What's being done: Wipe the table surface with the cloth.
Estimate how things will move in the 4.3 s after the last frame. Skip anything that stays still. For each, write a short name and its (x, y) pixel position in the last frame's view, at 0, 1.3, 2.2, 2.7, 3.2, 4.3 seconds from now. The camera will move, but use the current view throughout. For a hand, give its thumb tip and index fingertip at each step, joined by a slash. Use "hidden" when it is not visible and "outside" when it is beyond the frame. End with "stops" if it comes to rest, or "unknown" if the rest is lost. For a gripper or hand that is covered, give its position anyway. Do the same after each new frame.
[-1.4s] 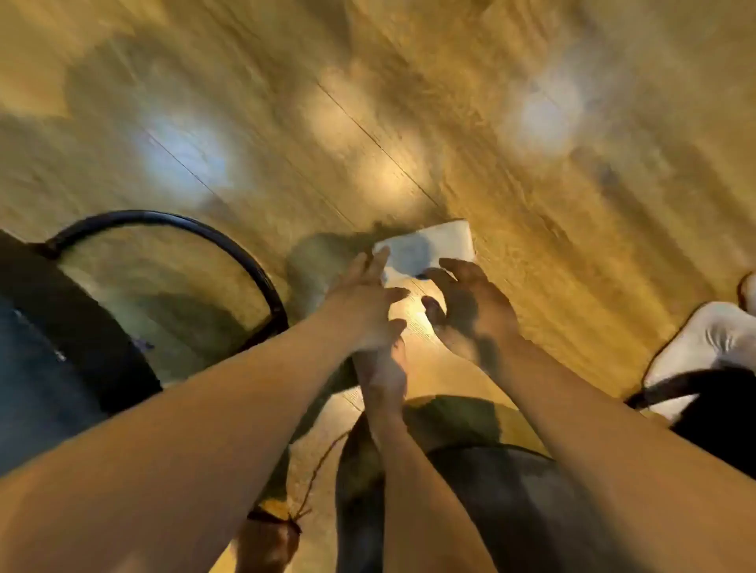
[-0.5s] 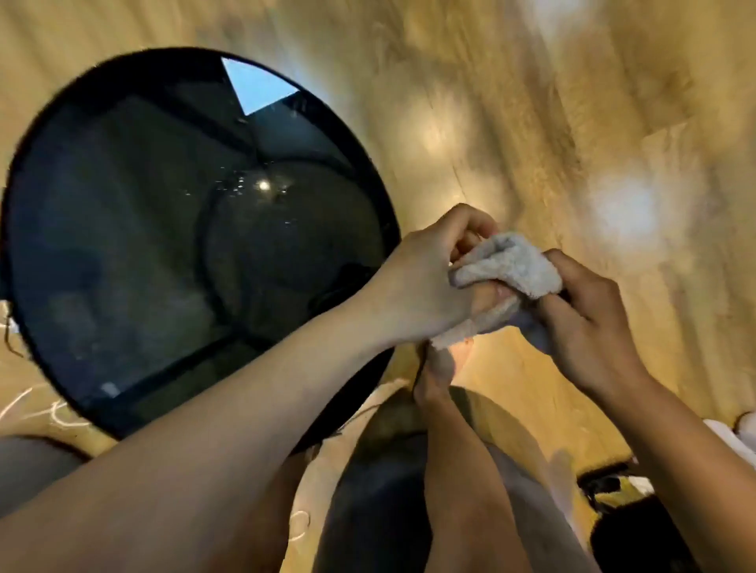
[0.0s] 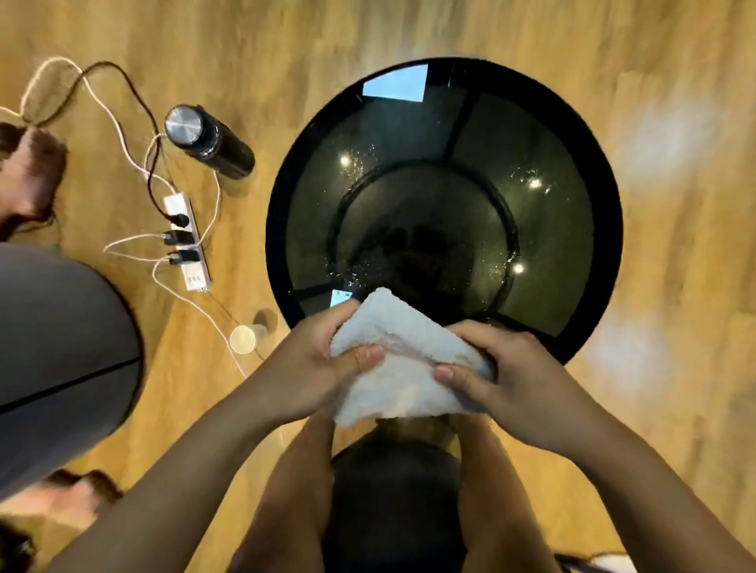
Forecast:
white cleaning cloth: (404, 360) (322, 178) (357, 132) (283, 202) (413, 90) (289, 233)
left hand: (385, 349)/(389, 329) (273, 217)/(272, 200) (254, 223)/(265, 202) (248, 224)/(272, 215) (249, 224)/(269, 209) (244, 224)/(264, 204)
right hand: (434, 373)/(426, 352) (292, 232)/(301, 190) (362, 154)/(353, 125) (278, 231)/(282, 214) (387, 107)/(406, 83) (297, 260)/(289, 241)

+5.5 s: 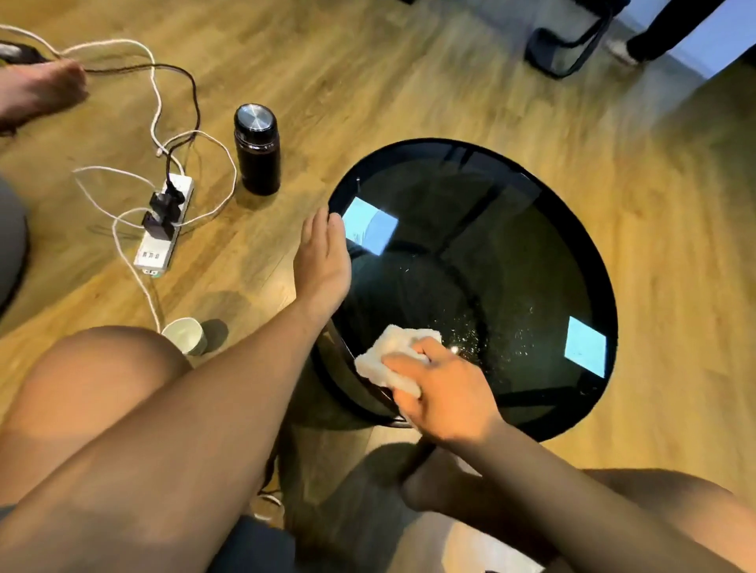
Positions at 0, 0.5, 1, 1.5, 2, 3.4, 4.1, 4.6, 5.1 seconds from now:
white cleaning cloth: (397, 357) (354, 228) (414, 371) (412, 357) (491, 372) (599, 350) (595, 332) (421, 339) (544, 320)
left hand: (330, 216)/(326, 201) (322, 217)/(327, 209) (323, 219)/(323, 202) (324, 217)/(323, 203) (337, 245)/(317, 226) (330, 252)/(315, 233) (365, 256)/(342, 223) (406, 290)/(405, 251) (402, 285)/(397, 244)
right hand: (392, 376)/(375, 353) (343, 236)/(341, 216) (406, 394)/(393, 370) (406, 384)/(396, 356) (470, 387)/(463, 366) (597, 342)/(598, 334) (601, 319)/(601, 309) (436, 355)/(434, 328) (543, 336)/(542, 317)

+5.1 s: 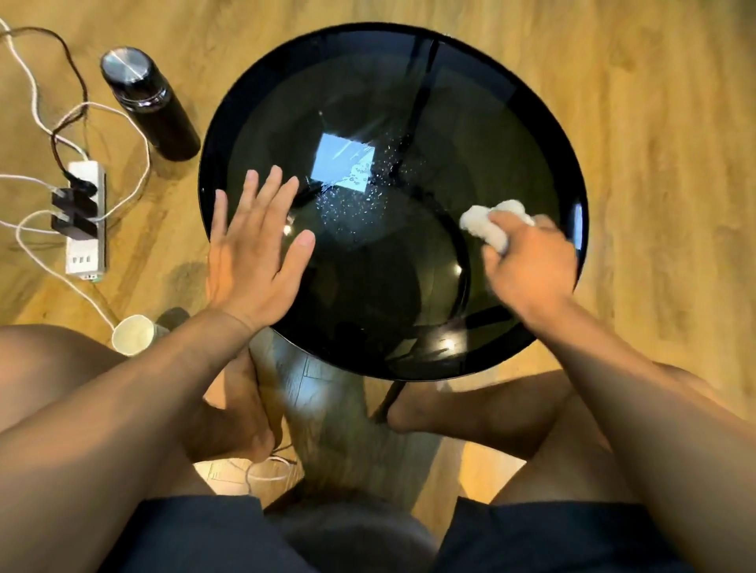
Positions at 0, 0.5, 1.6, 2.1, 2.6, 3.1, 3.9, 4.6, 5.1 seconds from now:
white cleaning cloth: (494, 225) (458, 263) (484, 175) (475, 186) (287, 218) (488, 146) (408, 124) (516, 233) (463, 288)
left hand: (303, 229)/(290, 180) (307, 232)/(292, 185) (294, 227)/(269, 171) (294, 229)/(267, 170) (281, 222)/(262, 171) (289, 221)/(261, 167) (293, 223)/(257, 168) (277, 216)/(243, 174) (264, 216)/(230, 171)
right hand: (494, 244)/(492, 222) (482, 258)/(474, 235) (489, 184)/(488, 174) (494, 188)/(494, 172) (275, 256)/(264, 240) (466, 148)/(466, 141) (386, 129)/(380, 126) (510, 259)/(507, 231) (480, 325)/(475, 302)

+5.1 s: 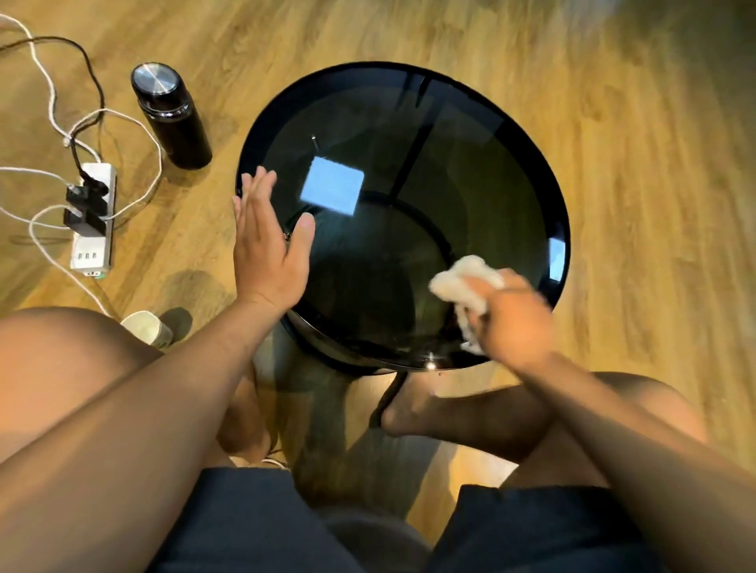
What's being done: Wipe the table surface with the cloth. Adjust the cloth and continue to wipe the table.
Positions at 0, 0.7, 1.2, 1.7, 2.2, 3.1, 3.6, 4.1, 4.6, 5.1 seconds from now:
white cleaning cloth: (467, 291) (314, 220) (441, 85) (296, 219) (416, 94) (478, 119) (326, 303) (553, 184) (261, 222) (232, 36)
left hand: (300, 215)/(270, 175) (279, 165)/(261, 140) (275, 176)/(253, 151) (287, 224)/(270, 189) (299, 106)/(281, 70) (300, 104)/(287, 85) (300, 107)/(285, 85) (294, 117)/(281, 82) (232, 75)/(249, 87) (212, 10)/(219, 21)
right hand: (481, 324)/(477, 304) (309, 242)/(302, 218) (434, 79)/(435, 67) (316, 236)/(298, 221) (431, 91)/(435, 81) (479, 128)/(475, 117) (365, 318)/(328, 289) (550, 191)/(553, 179) (244, 239)/(257, 198) (259, 8)/(249, 5)

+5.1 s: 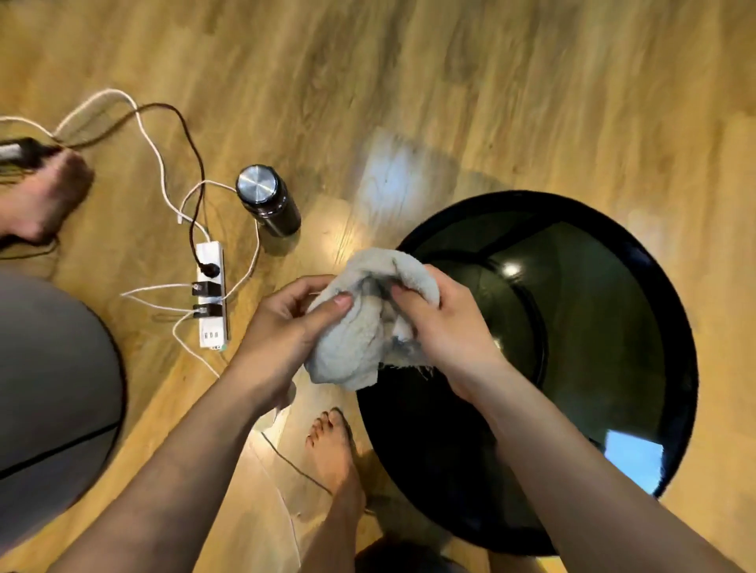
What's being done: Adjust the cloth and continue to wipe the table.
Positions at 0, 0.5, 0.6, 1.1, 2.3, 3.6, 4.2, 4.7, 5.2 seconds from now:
white cleaning cloth: (369, 317) (373, 308) (356, 299) (396, 306) (423, 259) (583, 250) (406, 256) (361, 424) (364, 360)
left hand: (351, 299)/(352, 283) (334, 325)/(327, 326) (323, 332)/(324, 327) (350, 325)/(354, 300) (397, 258)/(397, 236) (578, 215)/(570, 208) (388, 252)/(388, 257) (362, 460)/(369, 469) (346, 378)/(338, 355)
right hand: (393, 282)/(383, 277) (371, 285)/(361, 245) (387, 262)/(376, 223) (380, 281)/(374, 273) (422, 232)/(420, 229) (634, 264)/(642, 255) (406, 232)/(410, 229) (351, 438)/(348, 421) (357, 327)/(353, 307)

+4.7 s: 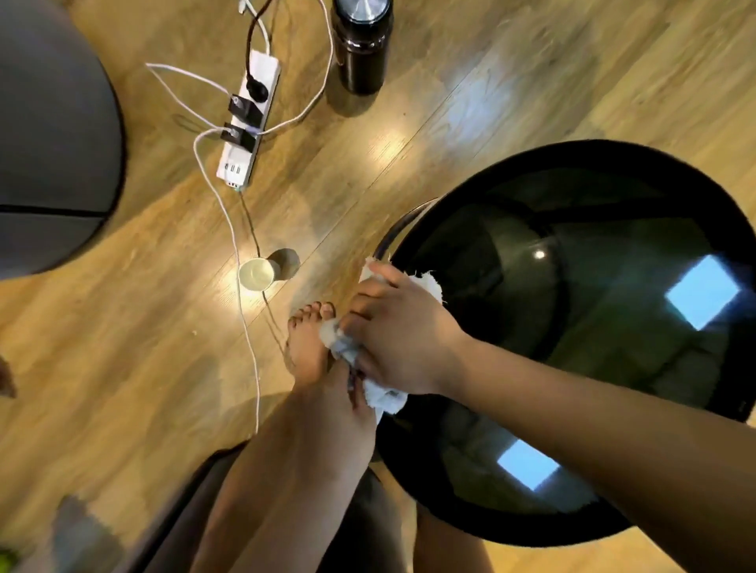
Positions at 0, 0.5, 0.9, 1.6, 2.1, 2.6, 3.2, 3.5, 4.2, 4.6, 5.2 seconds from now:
white cleaning cloth: (376, 343) (408, 276) (393, 433) (529, 183) (715, 235) outside outside outside outside outside outside
left hand: (364, 379)/(364, 390) (380, 285)/(380, 256) (388, 475)/(398, 461) (507, 163)/(513, 149) (713, 200)/(719, 197) outside outside outside (711, 368)/outside (705, 366)/(751, 249) (727, 377)/(751, 256)
right hand: (360, 352)/(360, 331) (420, 235)/(421, 210) (372, 425)/(368, 410) (601, 149)/(598, 129) outside outside outside outside outside outside outside

